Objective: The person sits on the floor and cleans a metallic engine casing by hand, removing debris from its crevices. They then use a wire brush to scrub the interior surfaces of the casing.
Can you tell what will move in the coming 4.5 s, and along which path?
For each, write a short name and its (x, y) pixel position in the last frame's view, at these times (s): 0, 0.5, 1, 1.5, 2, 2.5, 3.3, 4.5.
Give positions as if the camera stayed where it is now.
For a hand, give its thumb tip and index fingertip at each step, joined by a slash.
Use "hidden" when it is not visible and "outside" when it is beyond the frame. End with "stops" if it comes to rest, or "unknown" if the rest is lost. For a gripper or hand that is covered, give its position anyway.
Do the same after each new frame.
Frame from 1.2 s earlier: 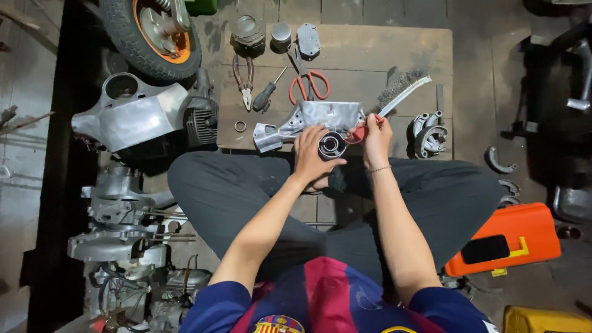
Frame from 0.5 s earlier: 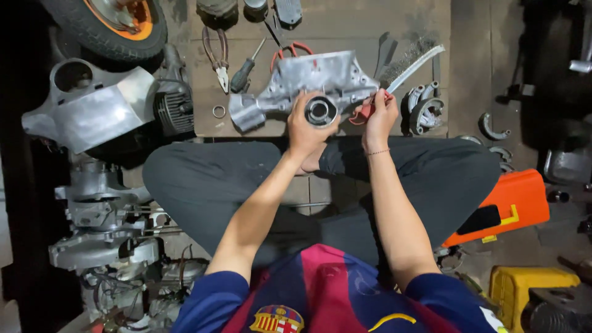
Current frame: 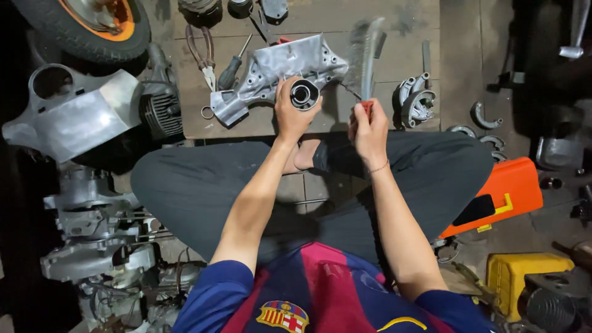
wire brush with red handle: (366, 76) (366, 83) (342, 100) (324, 97) (321, 95) (320, 92) (319, 92) (330, 110)
left hand: (321, 99)/(300, 80) (324, 107)/(296, 79) (248, 131)/(218, 85) (248, 124)/(221, 89) stops
right hand: (357, 104)/(355, 114) (363, 100)/(354, 115) (349, 118)/(363, 123) (346, 114)/(353, 105) (343, 104)/(337, 99) (338, 93)/(343, 97) (338, 96)/(343, 99) (345, 119)/(348, 117)

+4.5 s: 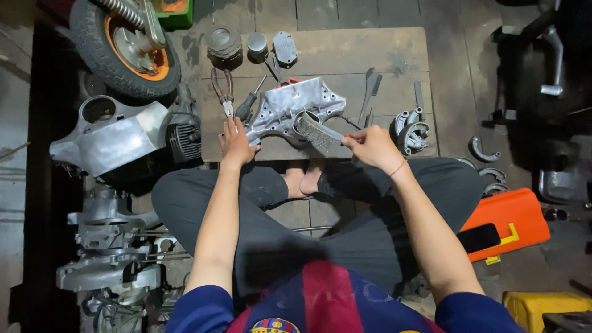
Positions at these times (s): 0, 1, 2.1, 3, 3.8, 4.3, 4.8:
wire brush with red handle: (331, 135) (340, 117) (337, 118) (325, 132) (347, 111) (367, 99) (365, 105)
left hand: (259, 149)/(237, 120) (258, 148)/(236, 119) (258, 148)/(236, 120) (262, 146)/(239, 121) (272, 145)/(246, 114) (310, 144)/(294, 116) (307, 143)/(294, 117)
right hand: (344, 142)/(348, 141) (344, 139)/(342, 137) (345, 138)/(343, 138) (333, 145)/(332, 146) (353, 133)/(347, 136) (366, 117)/(371, 118) (349, 130)/(365, 124)

